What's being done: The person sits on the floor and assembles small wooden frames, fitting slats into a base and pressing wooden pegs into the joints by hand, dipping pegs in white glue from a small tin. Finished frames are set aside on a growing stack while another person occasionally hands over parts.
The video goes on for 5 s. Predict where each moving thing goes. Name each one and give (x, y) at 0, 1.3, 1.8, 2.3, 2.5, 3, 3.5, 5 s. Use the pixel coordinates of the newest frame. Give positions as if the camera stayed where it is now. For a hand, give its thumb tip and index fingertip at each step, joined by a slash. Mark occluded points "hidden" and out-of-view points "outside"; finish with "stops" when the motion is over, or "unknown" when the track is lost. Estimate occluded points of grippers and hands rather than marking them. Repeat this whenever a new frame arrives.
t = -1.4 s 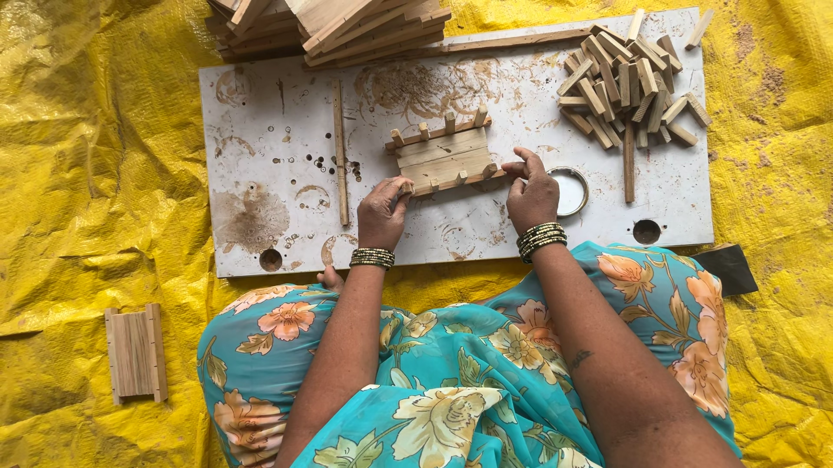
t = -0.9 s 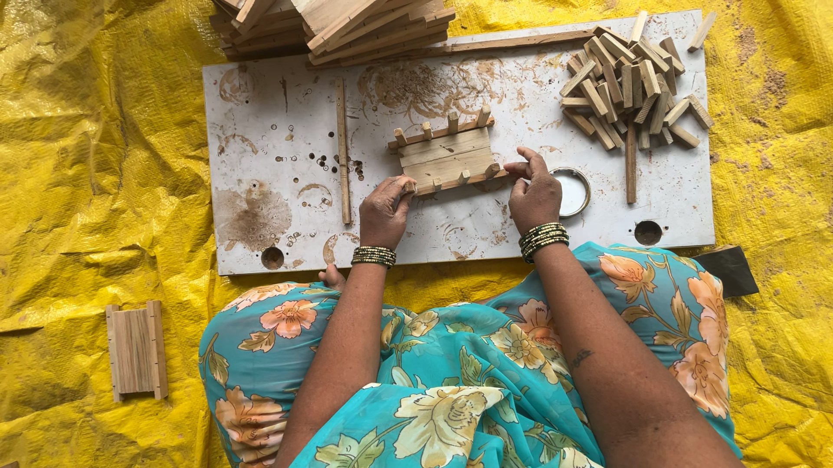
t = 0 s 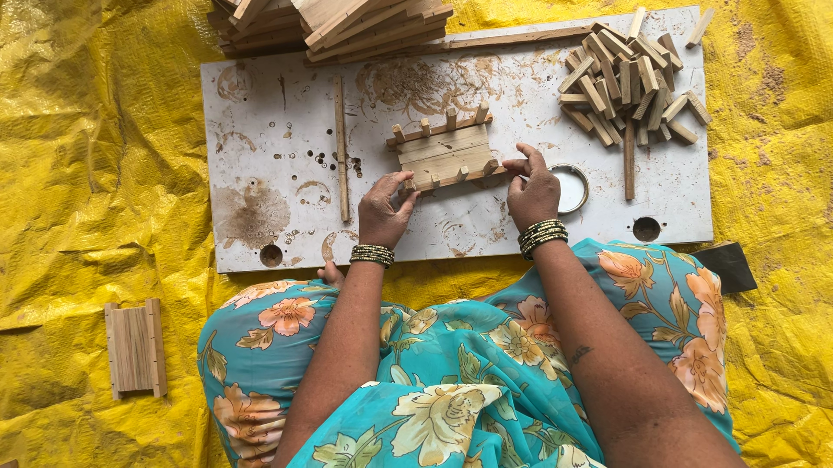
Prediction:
wooden frame with eight upright pegs: (444, 153) (444, 153) (443, 139) (441, 137) (441, 137) (417, 122) (287, 138) (162, 169)
left hand: (418, 196)/(413, 174) (346, 209)/(333, 182) (356, 183)/(352, 173) (356, 179)/(352, 176) (356, 180)/(351, 177) (299, 195)/(287, 193) (62, 344)/(44, 348) (12, 222)/(4, 221)
right hand: (521, 179)/(520, 144) (460, 174)/(465, 132) (458, 154)/(466, 106) (458, 150)/(470, 112) (458, 149)/(472, 113) (415, 145)/(421, 105) (177, 235)/(141, 197) (22, 169)/outside

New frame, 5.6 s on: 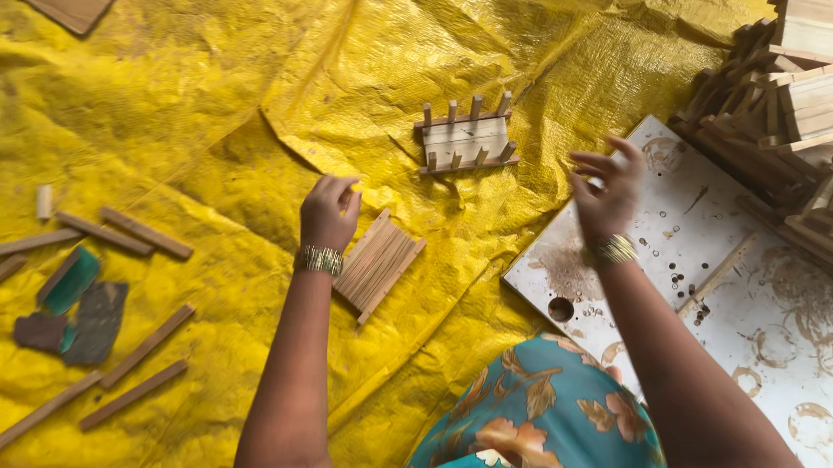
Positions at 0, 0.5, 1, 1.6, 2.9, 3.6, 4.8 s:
flat wooden base with two rails: (376, 266) (393, 304) outside outside outside outside outside
left hand: (362, 192)/(358, 183) (413, 357)/(374, 309) outside outside outside outside outside
right hand: (572, 171)/(604, 137) outside outside outside outside outside outside

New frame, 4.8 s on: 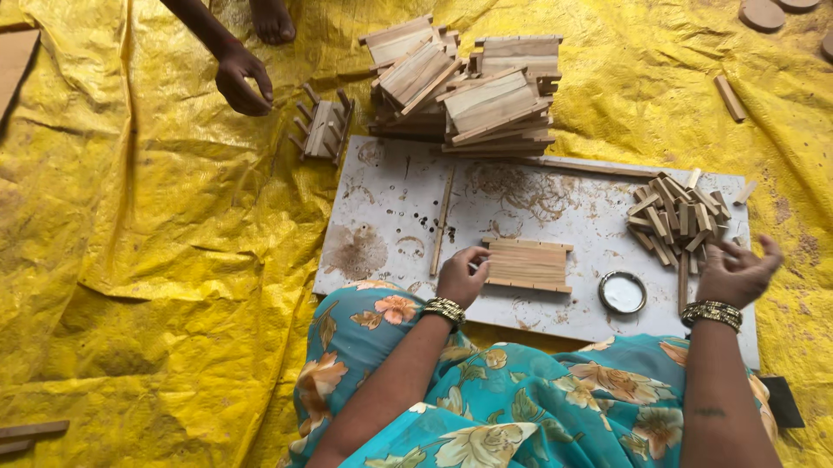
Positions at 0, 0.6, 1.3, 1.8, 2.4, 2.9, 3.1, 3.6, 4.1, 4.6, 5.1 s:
small wooden peg: hidden (523, 281) (514, 277) (512, 274) (509, 273) (507, 274) (507, 272) (492, 265) (492, 268) (511, 285) (514, 286)
left hand: (489, 264)/(488, 254) (518, 289)/(522, 281) (516, 281)/(515, 277) (516, 284)/(512, 279) (514, 282)/(511, 276) (510, 284)/(507, 276) (508, 276)/(509, 270) (494, 270)/(497, 266) (496, 271)/(499, 266) (513, 292)/(522, 282) (522, 293)/(519, 286)
right hand: (710, 242)/(759, 229) (525, 299)/(546, 265) (530, 293)/(550, 261) (535, 290)/(554, 260) (538, 291)/(557, 261) (646, 287)/(663, 262) (663, 302)/(654, 277) (639, 320)/(625, 285) (616, 324)/(621, 286) (656, 310)/(657, 280) (631, 306)/(640, 280)

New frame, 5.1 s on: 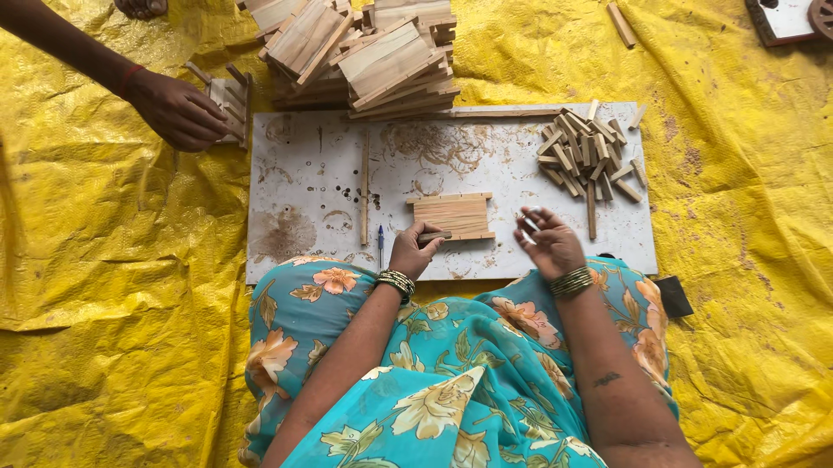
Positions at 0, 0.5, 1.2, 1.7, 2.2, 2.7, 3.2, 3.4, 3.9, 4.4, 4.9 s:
small wooden peg: (435, 235) (450, 216) (446, 213) (445, 215) (441, 210) (433, 201) (445, 201) (443, 196) (448, 187) stops
left hand: (442, 240)/(439, 234) (452, 213)/(455, 212) (448, 214)/(450, 210) (449, 215)/(451, 211) (445, 209)/(446, 206) (435, 201)/(436, 198) (441, 202)/(447, 197) (440, 195)/(446, 191) (444, 189)/(450, 184) stops
right hand: (534, 233)/(538, 210) (531, 217)/(524, 195) (574, 232)/(536, 222) (567, 227)/(555, 231) (572, 225)/(566, 208) (569, 229)/(575, 206) (521, 209)/(515, 183) (476, 202)/(467, 182) (479, 187)/(460, 173) (472, 182)/(450, 167) (473, 185)/(449, 168)

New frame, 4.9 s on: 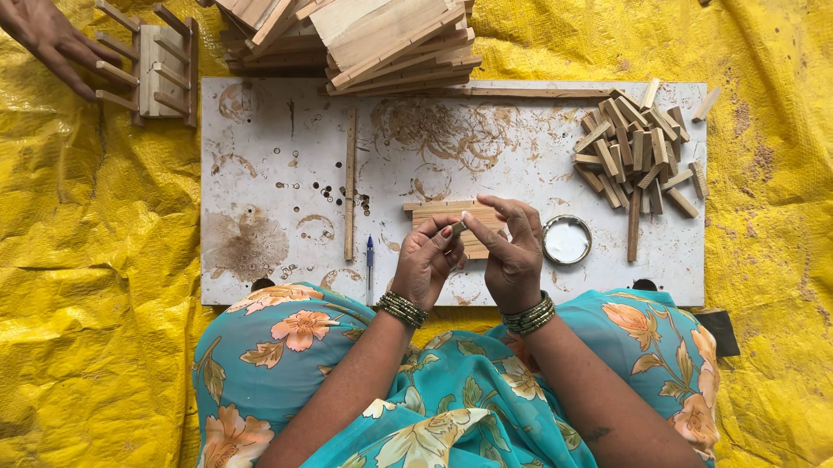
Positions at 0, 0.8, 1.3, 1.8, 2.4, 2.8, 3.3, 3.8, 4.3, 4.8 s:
small wooden peg: (457, 229) (449, 223) (456, 221) (450, 225) (433, 233) (435, 234) (433, 227) (452, 208) (468, 189) (506, 178)
left hand: (448, 229)/(457, 222) (439, 224)/(450, 221) (444, 222)/(453, 218) (440, 230)/(448, 221) (423, 240)/(430, 229) (424, 240)/(433, 230) (424, 235)/(428, 225) (454, 222)/(454, 209) (471, 197)/(465, 185) (469, 247)/(464, 180)
right hand: (494, 236)/(462, 217) (497, 238)/(469, 214) (547, 210)/(517, 190) (676, 276)/(634, 238) (623, 279)/(575, 250) (619, 283)/(579, 249) (611, 263)/(591, 238) (489, 228)/(492, 186) (470, 198)/(489, 136) (504, 187)/(518, 142)

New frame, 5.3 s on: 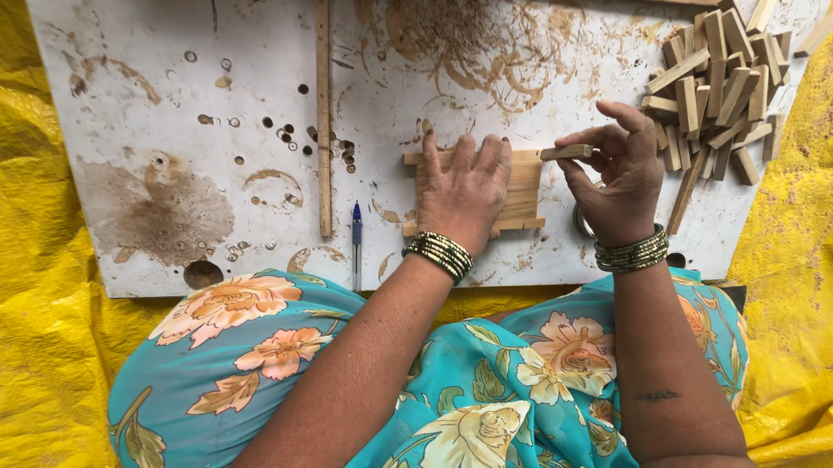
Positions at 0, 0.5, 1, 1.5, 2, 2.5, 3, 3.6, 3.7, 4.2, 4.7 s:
small wooden peg: (566, 152) (560, 153) (557, 156) (557, 158) (557, 158) (558, 159) (557, 159) (556, 161) (556, 161) (550, 172) (550, 172)
left hand: (487, 186)/(504, 140) (490, 204)/(508, 133) (486, 206)/(504, 143) (490, 221)/(506, 144) (490, 211)/(505, 146) (490, 234)/(505, 148) (490, 232)/(505, 145) (491, 236)/(505, 148) stops
right hand: (560, 161)/(603, 105) (554, 158)/(591, 114) (553, 162)/(583, 120) (554, 160)/(582, 125) (554, 160)/(583, 133) (553, 158)/(583, 133) (554, 158)/(581, 133) (551, 164)/(579, 126) (551, 164)/(577, 124) (565, 174)/(619, 106) outside

